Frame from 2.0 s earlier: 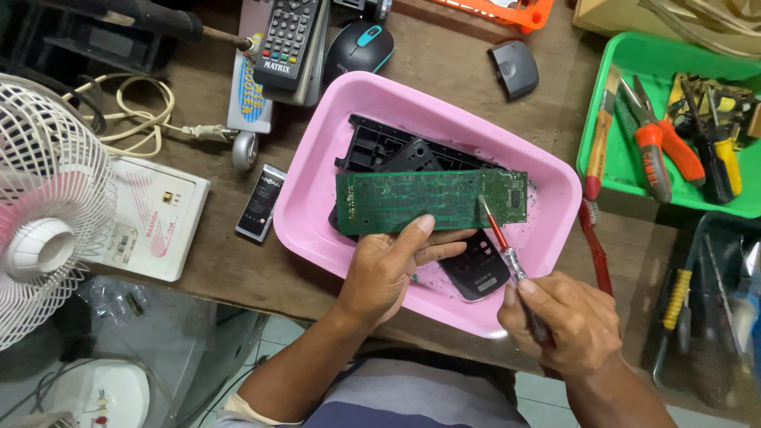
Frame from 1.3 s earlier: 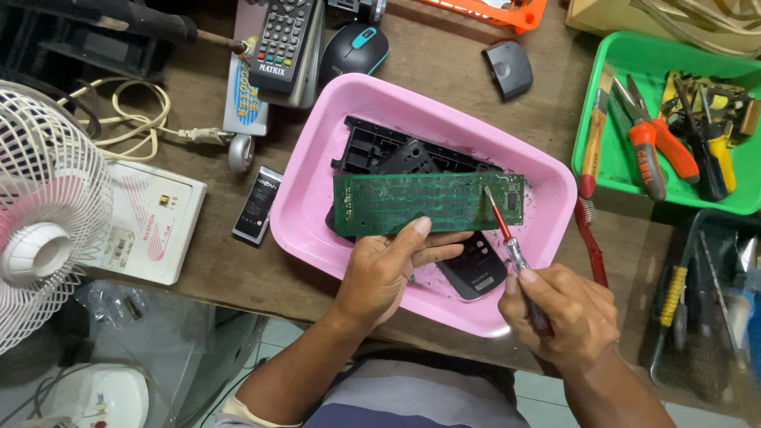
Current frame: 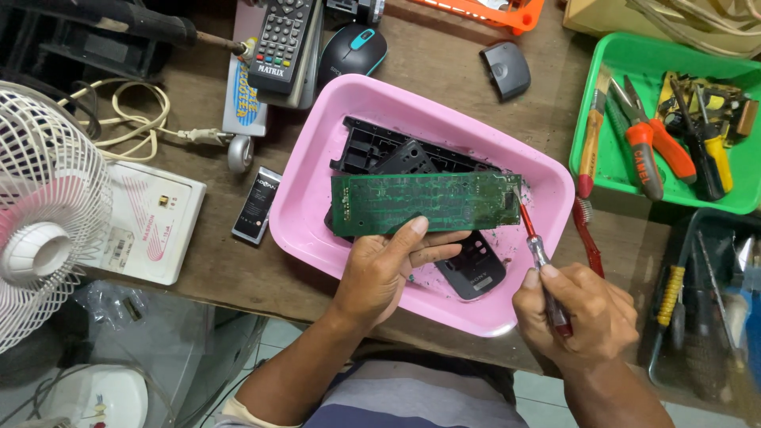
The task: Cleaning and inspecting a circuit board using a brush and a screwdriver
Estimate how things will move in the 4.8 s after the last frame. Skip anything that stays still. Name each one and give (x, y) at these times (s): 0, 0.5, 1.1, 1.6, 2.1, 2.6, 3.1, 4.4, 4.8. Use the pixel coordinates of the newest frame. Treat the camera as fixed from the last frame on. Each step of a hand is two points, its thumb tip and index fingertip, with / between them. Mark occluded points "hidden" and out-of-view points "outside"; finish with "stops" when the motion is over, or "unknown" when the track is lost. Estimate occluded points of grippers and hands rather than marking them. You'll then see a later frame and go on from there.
red screwdriver with clear handle: (542, 262) (521, 256) (507, 260) (496, 258) (496, 258) (492, 262) (491, 268) (494, 284) (494, 284)
left hand: (423, 220)/(449, 209) (426, 223)/(451, 210) (427, 221)/(453, 226) (429, 223)/(458, 245) (430, 224)/(458, 239) (430, 224)/(462, 235) (427, 224)/(443, 255) (428, 225)/(452, 253) (426, 225)/(453, 251)
right hand: (550, 273)/(549, 273) (519, 276)/(529, 275) (506, 281)/(517, 278) (497, 283)/(506, 280) (495, 283)/(505, 276) (493, 287)/(503, 283) (494, 292)/(503, 293) (497, 308)/(505, 306) (496, 308)/(503, 305)

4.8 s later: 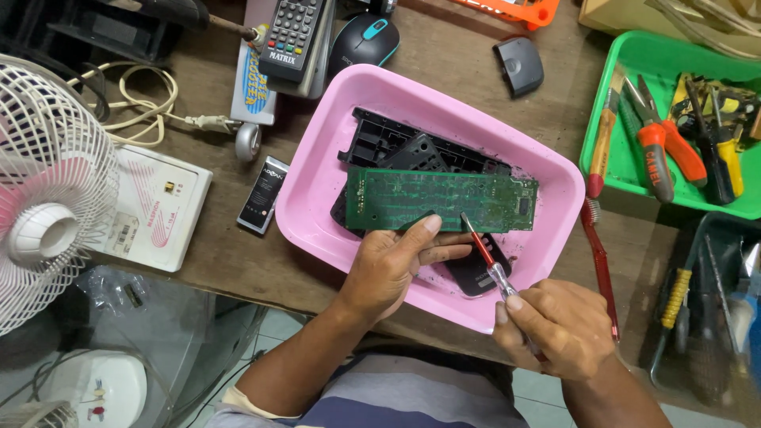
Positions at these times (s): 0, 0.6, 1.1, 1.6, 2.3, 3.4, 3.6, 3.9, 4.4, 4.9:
green circuit board with brown back: (441, 201) (441, 201) (441, 201) (442, 200) (443, 199) (462, 191) (475, 189) (477, 195) (492, 201) (495, 213)
red screwdriver with clear handle: (502, 281) (501, 280) (503, 279) (509, 277) (517, 274) (592, 159) (586, 163) (577, 172) (587, 179) (599, 172)
left hand: (435, 219)/(461, 246) (436, 220)/(457, 250) (436, 218)/(456, 250) (438, 218)/(462, 238) (439, 217)/(464, 239) (451, 216)/(467, 204) (461, 217)/(477, 207) (468, 216)/(482, 202) (411, 191)/(417, 146) (434, 250)/(435, 174)
right hand: (502, 305)/(511, 302) (503, 304)/(510, 302) (505, 302)/(513, 300) (511, 299)/(517, 297) (521, 293)/(525, 294) (544, 238)/(584, 176) (530, 241)/(578, 175) (532, 250)/(572, 189) (538, 257)/(585, 189) (545, 256)/(594, 181)

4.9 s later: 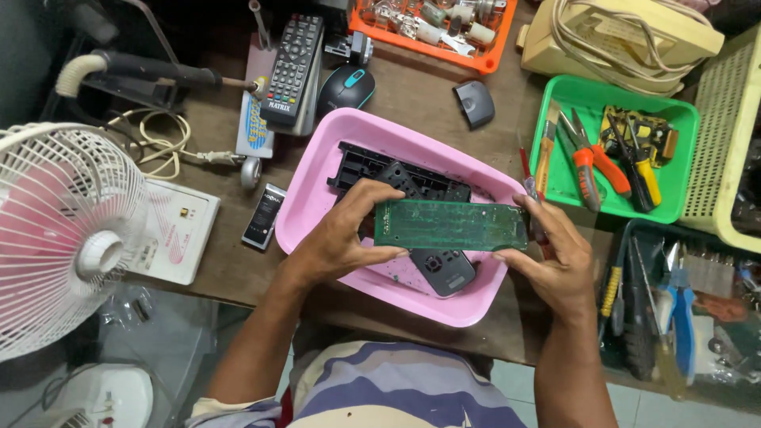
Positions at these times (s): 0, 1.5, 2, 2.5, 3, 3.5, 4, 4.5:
red screwdriver with clear handle: (530, 190) (453, 261) (438, 266) (422, 272) (427, 266) stops
right hand: (495, 258)/(527, 197) (511, 302)/(473, 266) (483, 309)/(450, 275) (447, 329)/(428, 289) (454, 323)/(437, 283) (451, 323)/(433, 283) stops

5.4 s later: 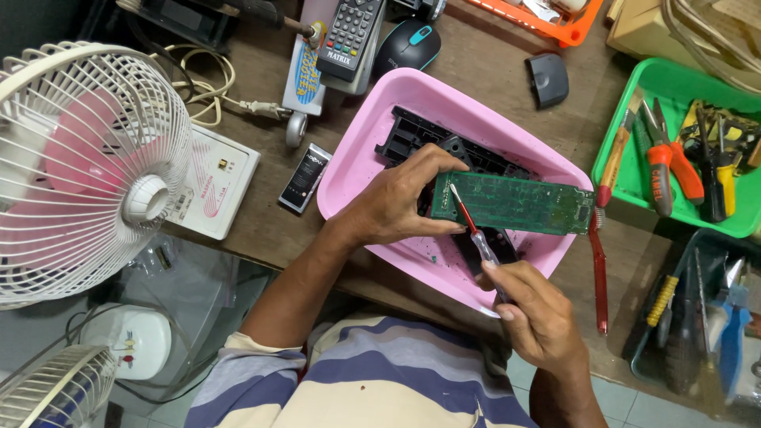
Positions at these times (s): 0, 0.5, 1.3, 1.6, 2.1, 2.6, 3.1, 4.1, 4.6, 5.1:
green circuit board with brown back: (512, 202) (510, 202) (510, 202) (510, 202) (510, 202) (510, 201) (509, 201) (511, 201) (521, 213) (526, 219)
red screwdriver with clear handle: (483, 246) (487, 245) (485, 245) (484, 245) (484, 247) (484, 247) (484, 254) (480, 265) (678, 213) (632, 207)
left hand: (462, 233)/(466, 169) (461, 232)/(465, 171) (460, 232)/(465, 170) (461, 233)/(465, 171) (461, 232)/(464, 171) (461, 231)/(464, 171) (459, 230)/(464, 171) (455, 225)/(464, 171) (460, 238)/(466, 176) (460, 212)/(460, 194)
right hand: (504, 309)/(487, 266) (507, 311)/(491, 265) (505, 309)/(490, 264) (505, 310)/(488, 265) (505, 309)/(489, 265) (504, 312)/(487, 266) (507, 317)/(490, 276) (504, 329)/(483, 285) (667, 259)/(674, 229) (631, 254)/(630, 224)

